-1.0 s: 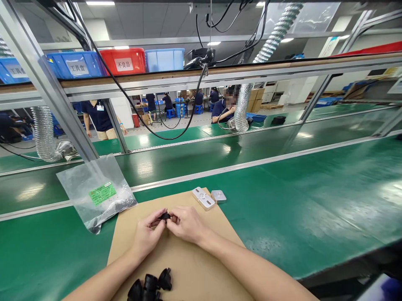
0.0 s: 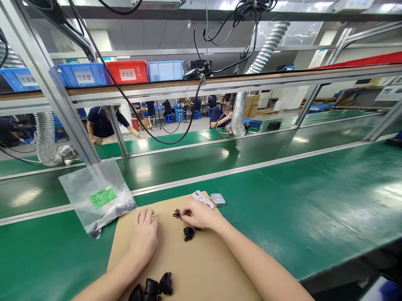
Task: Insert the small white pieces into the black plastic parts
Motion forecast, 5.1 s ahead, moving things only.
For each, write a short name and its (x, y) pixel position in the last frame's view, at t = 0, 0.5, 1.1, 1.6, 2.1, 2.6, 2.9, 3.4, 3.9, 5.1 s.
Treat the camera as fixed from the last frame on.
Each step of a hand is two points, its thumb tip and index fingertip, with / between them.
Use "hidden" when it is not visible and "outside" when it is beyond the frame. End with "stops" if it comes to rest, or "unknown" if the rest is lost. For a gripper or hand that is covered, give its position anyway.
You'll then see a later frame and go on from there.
black plastic part: (166, 283) (166, 283) (166, 283) (166, 283) (166, 283) (166, 283) (166, 283) (166, 283) (166, 283) (167, 218)
left hand: (152, 224)/(157, 226) (170, 226)/(169, 235) (169, 221)/(168, 230) (169, 220)/(168, 229) (169, 220)/(167, 230) (167, 218)/(164, 228) (167, 218)/(164, 229) (174, 249)/(175, 250) (175, 300)/(176, 284) (168, 224)/(169, 212)

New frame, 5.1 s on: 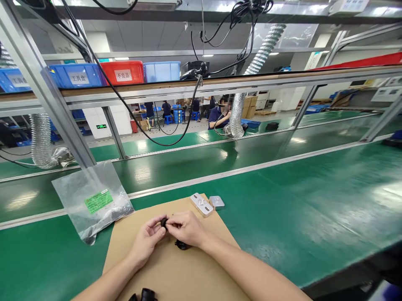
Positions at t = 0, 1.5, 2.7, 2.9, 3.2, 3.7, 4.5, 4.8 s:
black plastic part: (165, 222) (164, 224) (170, 234) (177, 244) (175, 249) stops
left hand: (166, 229)/(166, 216) (163, 228)/(166, 225) (163, 230)/(167, 222) (148, 216)/(152, 213) (151, 222)/(153, 226) (142, 233)/(149, 234) (155, 232)/(158, 238) (161, 229)/(162, 237)
right hand: (171, 225)/(174, 232) (170, 228)/(171, 232) (173, 230)/(174, 233) (177, 238)/(176, 238) (175, 216)/(179, 223) (171, 224)/(175, 226) stops

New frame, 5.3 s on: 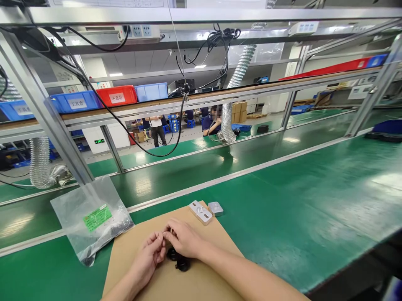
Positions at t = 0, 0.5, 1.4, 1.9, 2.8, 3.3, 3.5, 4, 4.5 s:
black plastic part: outside outside outside outside outside outside (152, 300) (158, 236) (161, 240)
black plastic part: hidden hidden hidden hidden hidden outside outside (169, 279) (169, 279)
left hand: (164, 234)/(162, 243) (165, 235)/(162, 244) (164, 235)/(160, 242) (164, 236)/(161, 245) outside outside outside (160, 238)/(158, 237) (165, 245)/(165, 233)
right hand: (167, 234)/(167, 235) (166, 234)/(165, 237) (164, 236)/(158, 239) (166, 239)/(162, 245) (168, 243)/(165, 245) (176, 260)/(172, 261) (179, 265)/(176, 266) (173, 248)/(169, 249) (167, 241)/(166, 240)

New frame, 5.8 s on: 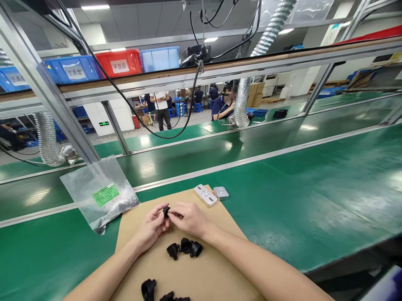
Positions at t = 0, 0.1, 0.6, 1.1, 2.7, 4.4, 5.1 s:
black plastic part: (166, 212) (166, 212) (166, 212) (165, 211) (167, 210) (179, 238) (186, 232)
black plastic part: (173, 251) (173, 251) (173, 251) (173, 251) hidden (172, 249) (177, 235)
left hand: (165, 213)/(169, 204) (165, 213)/(169, 205) (165, 213)/(168, 206) (165, 213)/(167, 205) (167, 218)/(167, 207) (180, 267)/(171, 250) (173, 244)/(170, 249)
right hand: (172, 212)/(172, 219) (172, 212)/(173, 219) (172, 213)/(172, 221) (171, 212)/(173, 220) (170, 215)/(169, 215) (183, 255)/(180, 237) (192, 265)/(175, 225)

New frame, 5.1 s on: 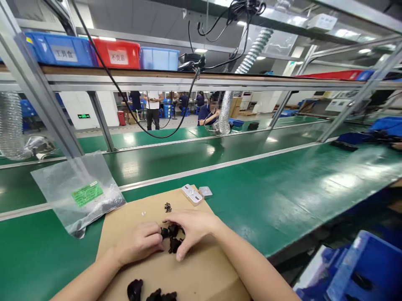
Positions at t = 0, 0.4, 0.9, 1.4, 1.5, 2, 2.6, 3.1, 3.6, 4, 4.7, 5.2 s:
black plastic part: (165, 233) (166, 236) (162, 234) (154, 245) stops
left hand: (162, 242)/(158, 247) (161, 239)/(161, 240) (161, 241)/(166, 239) (145, 208)/(147, 209) (143, 207)/(146, 207) (147, 209)/(146, 215) (156, 221)/(157, 228) (161, 214)/(158, 221) (163, 215)/(158, 220) (165, 214)/(160, 220) (162, 211)/(156, 220) (162, 215)/(155, 223)
right hand: (180, 260)/(164, 223) (176, 249)/(173, 234) (175, 212)/(176, 214) (177, 211)/(175, 215) (176, 211)/(175, 214) (177, 212)/(176, 214) (177, 211)/(176, 213) (169, 212)/(169, 213) (165, 211)/(163, 214) (165, 212)/(162, 215) (164, 218)/(157, 217) (164, 217)/(161, 222)

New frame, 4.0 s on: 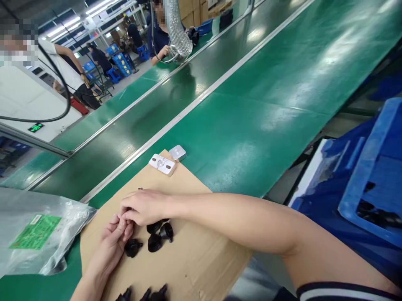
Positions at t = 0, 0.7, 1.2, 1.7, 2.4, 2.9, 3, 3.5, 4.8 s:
black plastic part: (133, 247) (133, 247) (133, 247) (133, 247) (128, 224) (127, 226) (127, 222) (123, 216) (118, 215)
left hand: (127, 216)/(128, 222) (117, 219)/(120, 228) (120, 223)/(120, 231) (120, 237)/(125, 232) (135, 226)/(120, 207) (134, 228)/(121, 209) (132, 227)/(120, 211) (124, 223)/(118, 205) (115, 225)/(120, 208)
right hand: (125, 215)/(124, 218) (124, 223)/(114, 227) (126, 221)/(125, 227) (123, 217)/(123, 220) (120, 223)/(119, 226) (128, 223)/(126, 228) (129, 220)/(127, 226) (123, 216)/(127, 220) (120, 217)/(123, 220)

